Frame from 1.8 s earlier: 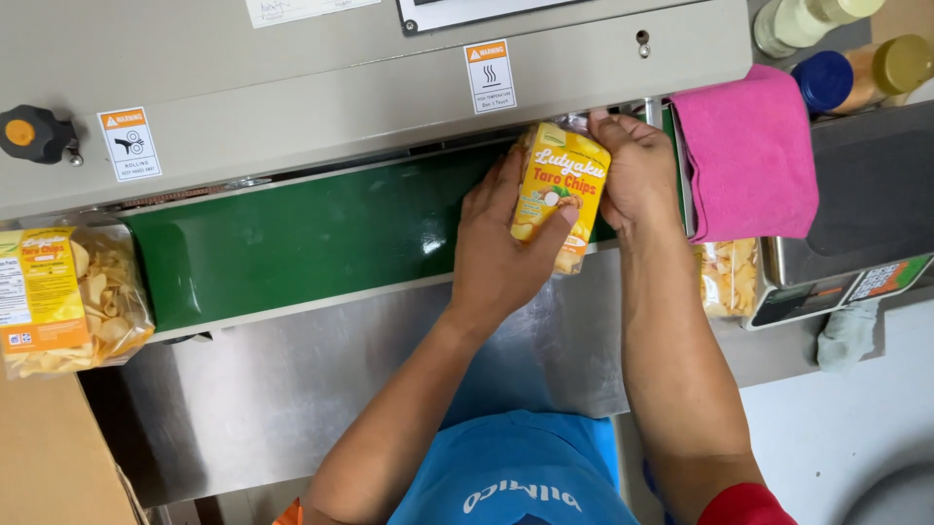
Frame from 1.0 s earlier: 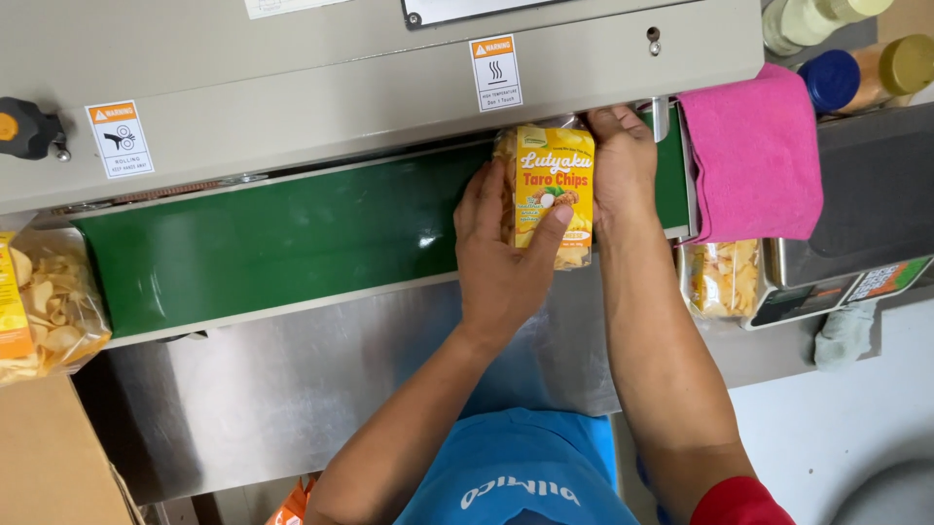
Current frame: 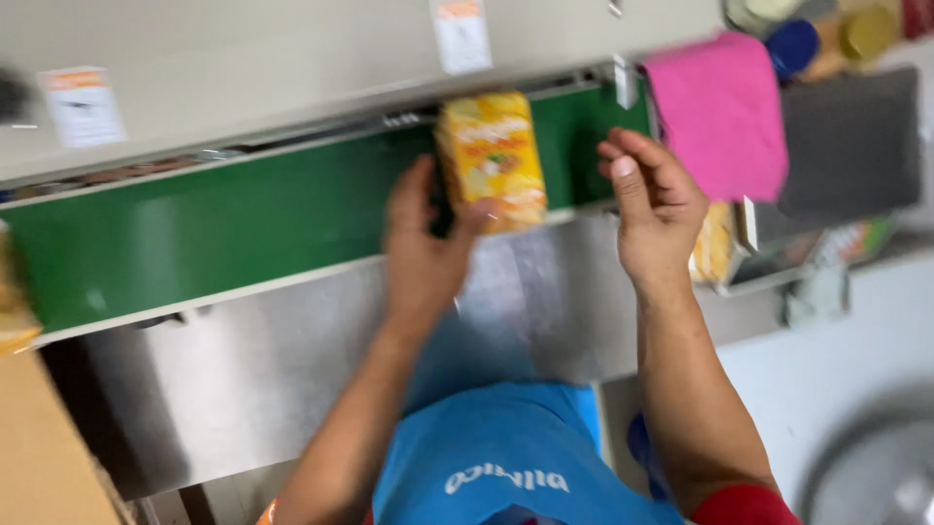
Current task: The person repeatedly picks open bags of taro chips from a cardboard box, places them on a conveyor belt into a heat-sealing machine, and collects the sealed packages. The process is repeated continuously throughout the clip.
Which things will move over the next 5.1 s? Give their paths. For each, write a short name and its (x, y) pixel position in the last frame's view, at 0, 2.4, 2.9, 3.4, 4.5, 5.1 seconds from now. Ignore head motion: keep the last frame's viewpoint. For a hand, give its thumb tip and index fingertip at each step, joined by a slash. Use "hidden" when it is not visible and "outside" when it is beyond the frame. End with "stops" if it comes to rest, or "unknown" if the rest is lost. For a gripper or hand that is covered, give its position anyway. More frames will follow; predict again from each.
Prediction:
yellow-label taro chips bag: (492, 162) (257, 288) (257, 288) (257, 288) (252, 282) (212, 294)
yellow-label taro chips bag: (712, 244) (712, 244) (712, 244) (543, 282) (535, 366) (529, 358)
yellow-label taro chips bag: (13, 299) outside outside outside stops
left hand: (488, 206)/(425, 160) outside outside (14, 368)/outside (350, 260)/(225, 266) (312, 271)/(182, 275)

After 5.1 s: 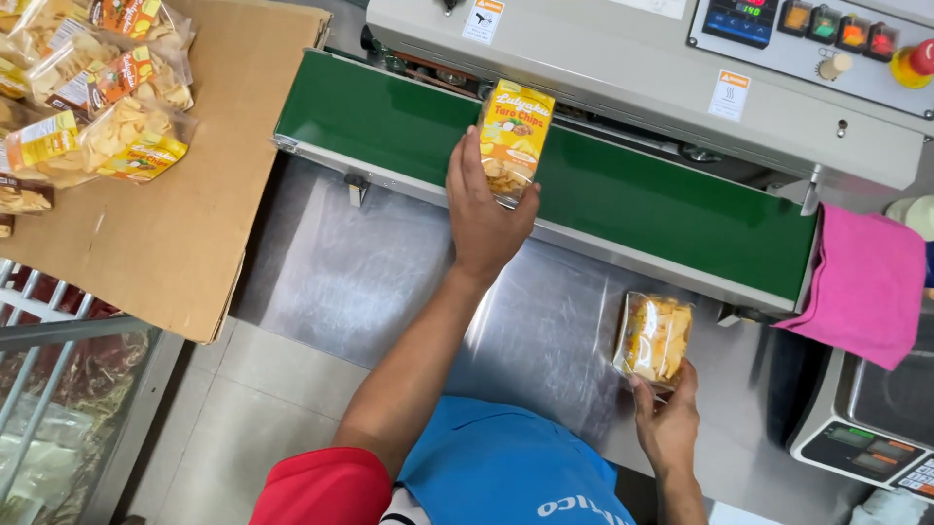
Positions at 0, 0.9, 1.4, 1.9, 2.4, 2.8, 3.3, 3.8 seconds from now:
yellow-label taro chips bag: (512, 140) (477, 132) (460, 126) (439, 122) (422, 118) (408, 113) (391, 106) (375, 101)
left hand: (532, 187)/(471, 133) (501, 172)/(432, 119) (482, 171)/(411, 116) (459, 170)/(387, 118) (439, 168)/(366, 120) (424, 163)/(350, 117) (406, 159)/(332, 114) (388, 152)/(312, 110)

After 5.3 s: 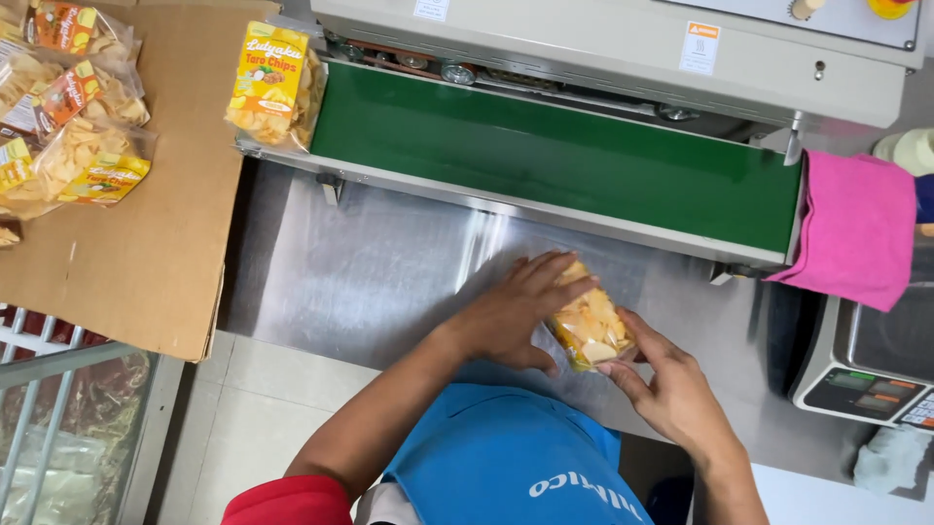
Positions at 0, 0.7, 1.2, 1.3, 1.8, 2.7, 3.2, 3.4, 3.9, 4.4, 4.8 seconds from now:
yellow-label taro chips bag: (587, 316) (588, 329) (602, 325) (611, 328) (620, 316) (634, 277) (653, 223) (662, 196) (665, 189) (658, 182) (651, 178)
left hand: (551, 369)/(590, 276) (557, 360)/(583, 287) (603, 356)/(613, 319) (610, 345)/(618, 331) (655, 324)/(653, 322) (703, 244)/(696, 241) (724, 150)/(701, 147) (759, 158)/(711, 135) (760, 141)/(713, 121) (730, 116)/(693, 107) (722, 112)/(660, 104)
right hand: (606, 368)/(622, 310) (623, 366)/(638, 310) (631, 349)/(626, 341) (635, 352)/(635, 343) (671, 325)/(667, 324) (737, 256)/(735, 262) (749, 158)/(736, 175) (750, 140)/(738, 155) (750, 131)/(738, 146) (739, 113)/(731, 121) (736, 120)/(721, 125)

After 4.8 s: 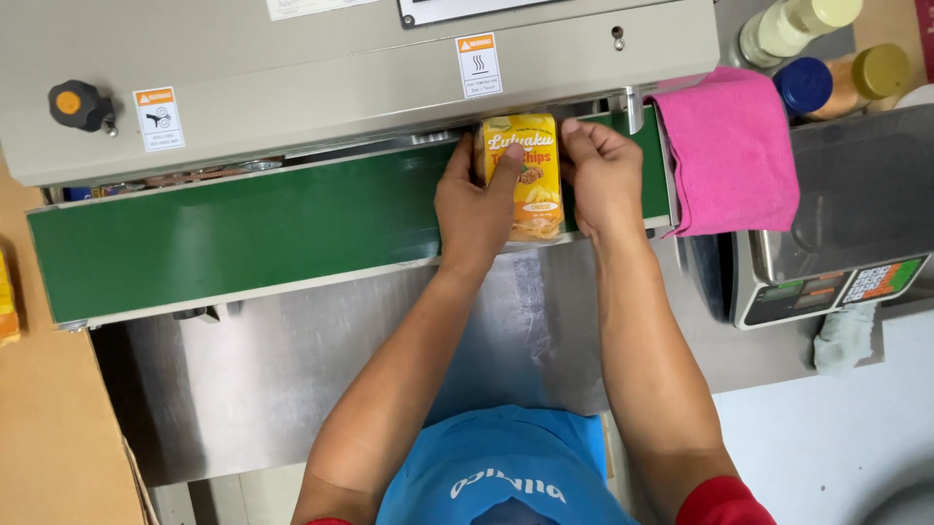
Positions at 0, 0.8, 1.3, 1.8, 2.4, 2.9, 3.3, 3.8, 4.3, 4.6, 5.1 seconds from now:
yellow-label taro chips bag: (521, 178) (459, 155) stops
left hand: (526, 139)/(475, 130) (446, 290)/(414, 247) (446, 400)/(451, 388) (441, 453)/(441, 424) (330, 520)/(322, 486) outside outside outside outside/(127, 506) (161, 513)/(137, 481) (270, 365)/(216, 294)
right hand: (560, 119)/(548, 127) (594, 317)/(587, 309) (573, 364)/(572, 357) (567, 366)/(564, 360) (447, 414)/(449, 399) (345, 455)/(354, 432) (347, 394)/(354, 370) (409, 338)/(414, 324) (363, 314)/(380, 284) (326, 310)/(363, 259) (334, 307)/(363, 257)

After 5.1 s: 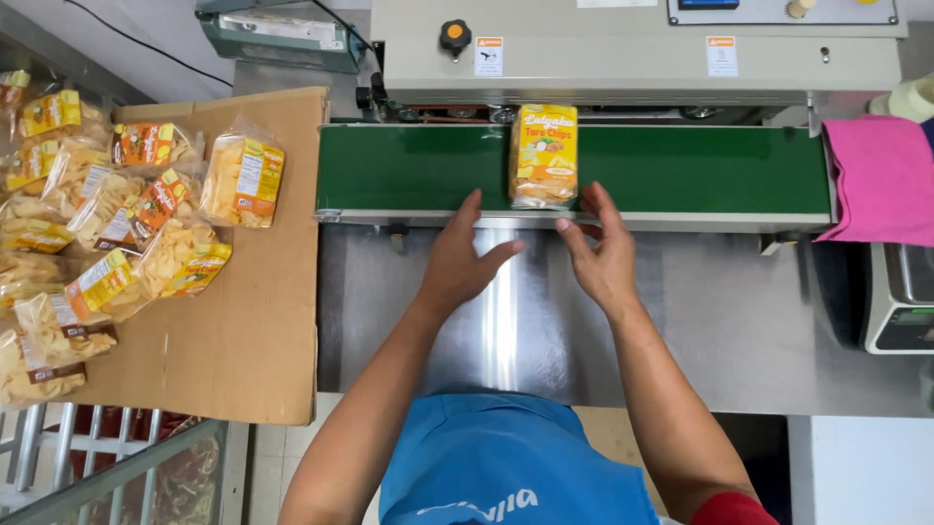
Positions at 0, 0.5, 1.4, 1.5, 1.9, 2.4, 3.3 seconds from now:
yellow-label taro chips bag: (544, 156) (544, 130) (517, 125) (514, 126) (501, 129) (484, 135) (457, 138)
left hand: (519, 246)/(475, 192) (548, 198)/(494, 158) (525, 196)/(475, 158) (522, 196)/(472, 160) (509, 199)/(460, 163) (484, 207)/(439, 174) (484, 199)/(405, 148)
right hand: (558, 222)/(592, 184) (533, 210)/(558, 170) (514, 211)/(534, 170) (511, 212)/(531, 171) (501, 214)/(518, 175) (488, 220)/(501, 181) (538, 288)/(538, 299)

